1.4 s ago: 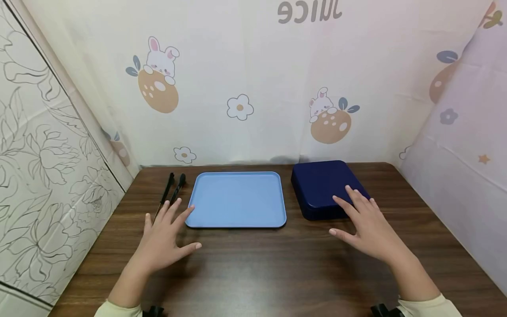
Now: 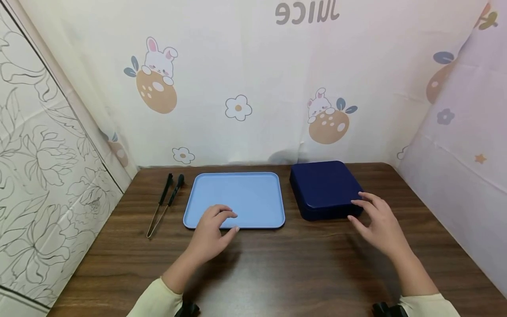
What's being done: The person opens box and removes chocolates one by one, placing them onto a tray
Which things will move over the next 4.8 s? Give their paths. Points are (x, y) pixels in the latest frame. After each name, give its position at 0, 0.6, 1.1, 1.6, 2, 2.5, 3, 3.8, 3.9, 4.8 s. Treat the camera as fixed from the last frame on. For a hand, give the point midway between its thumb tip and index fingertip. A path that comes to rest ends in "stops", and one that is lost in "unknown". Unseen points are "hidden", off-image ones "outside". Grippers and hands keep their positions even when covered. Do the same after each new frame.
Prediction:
left hand: (245, 225) (263, 223) (280, 223) (296, 217) (304, 213) (313, 203) (314, 199) unknown
right hand: (361, 213) (363, 211) (363, 212) (354, 207) (348, 204) (343, 201) (342, 201) (341, 202) (341, 202) (345, 196)

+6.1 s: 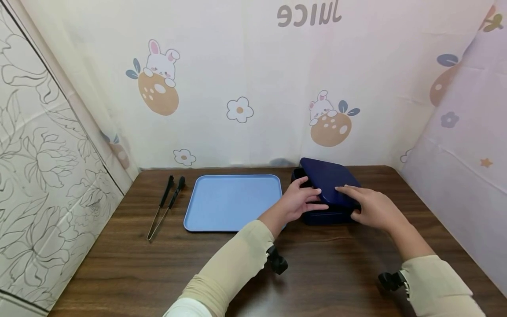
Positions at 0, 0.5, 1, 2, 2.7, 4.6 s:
dark blue square box lid: (334, 182) (335, 182) (337, 182) (351, 179) (358, 180) (394, 185)
left hand: (324, 184) (327, 186) (327, 187) (334, 192) (336, 196) (306, 218)
right hand: (355, 201) (356, 202) (364, 205) (397, 199) (401, 201) (445, 208)

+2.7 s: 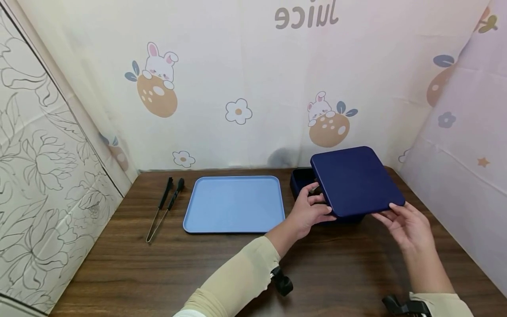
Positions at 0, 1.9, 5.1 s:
dark blue square box lid: (356, 180) (392, 185) (394, 191)
left hand: (335, 196) (305, 218) (180, 213)
right hand: (399, 201) (443, 208) (440, 205)

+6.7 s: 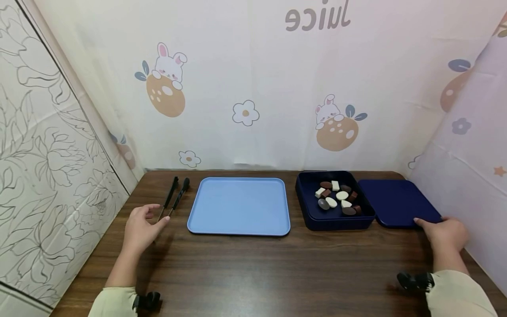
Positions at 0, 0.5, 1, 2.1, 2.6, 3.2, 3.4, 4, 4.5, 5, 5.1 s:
black-tipped metal tongs: (171, 206) (171, 206) (171, 206) (171, 206) (171, 206) (172, 204) (172, 205) (172, 202) (173, 196) (185, 193) (188, 193)
left hand: (168, 213) (166, 215) (166, 215) (168, 212) (172, 212) (173, 211) (173, 211) (172, 209) (175, 203) (187, 199) (190, 199)
right hand: (442, 222) (439, 215) (423, 211) (389, 208) (382, 207) stops

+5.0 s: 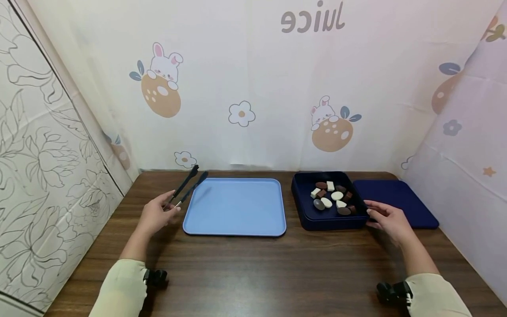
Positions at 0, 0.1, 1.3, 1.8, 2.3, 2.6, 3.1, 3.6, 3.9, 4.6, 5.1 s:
black-tipped metal tongs: (181, 194) (184, 194) (225, 199) (236, 202) (247, 203) (254, 203) (271, 202) (283, 200) (291, 198) (299, 194) (302, 194)
left hand: (183, 200) (186, 200) (227, 206) (239, 208) (248, 208) (256, 207) (272, 204) (285, 201) (292, 198) (302, 195) (305, 196)

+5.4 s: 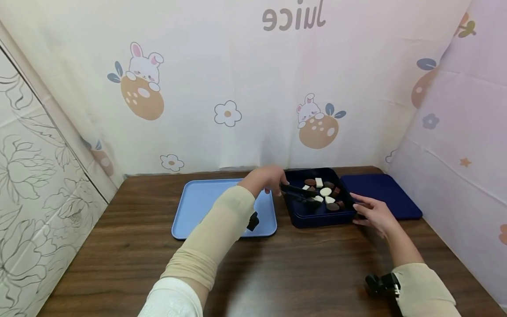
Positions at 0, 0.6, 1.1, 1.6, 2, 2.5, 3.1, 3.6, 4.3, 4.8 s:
black-tipped metal tongs: (292, 190) (291, 190) (291, 188) (288, 185) (283, 184) (271, 180) (250, 183) (238, 183) stops
dark oval chocolate: (310, 201) (311, 199) (310, 197) (311, 193) (309, 189) (299, 185) (278, 185) (266, 184) (261, 184) (260, 184)
left hand: (293, 191) (293, 189) (291, 188) (288, 185) (283, 183) (270, 180) (250, 184) (239, 185) stops

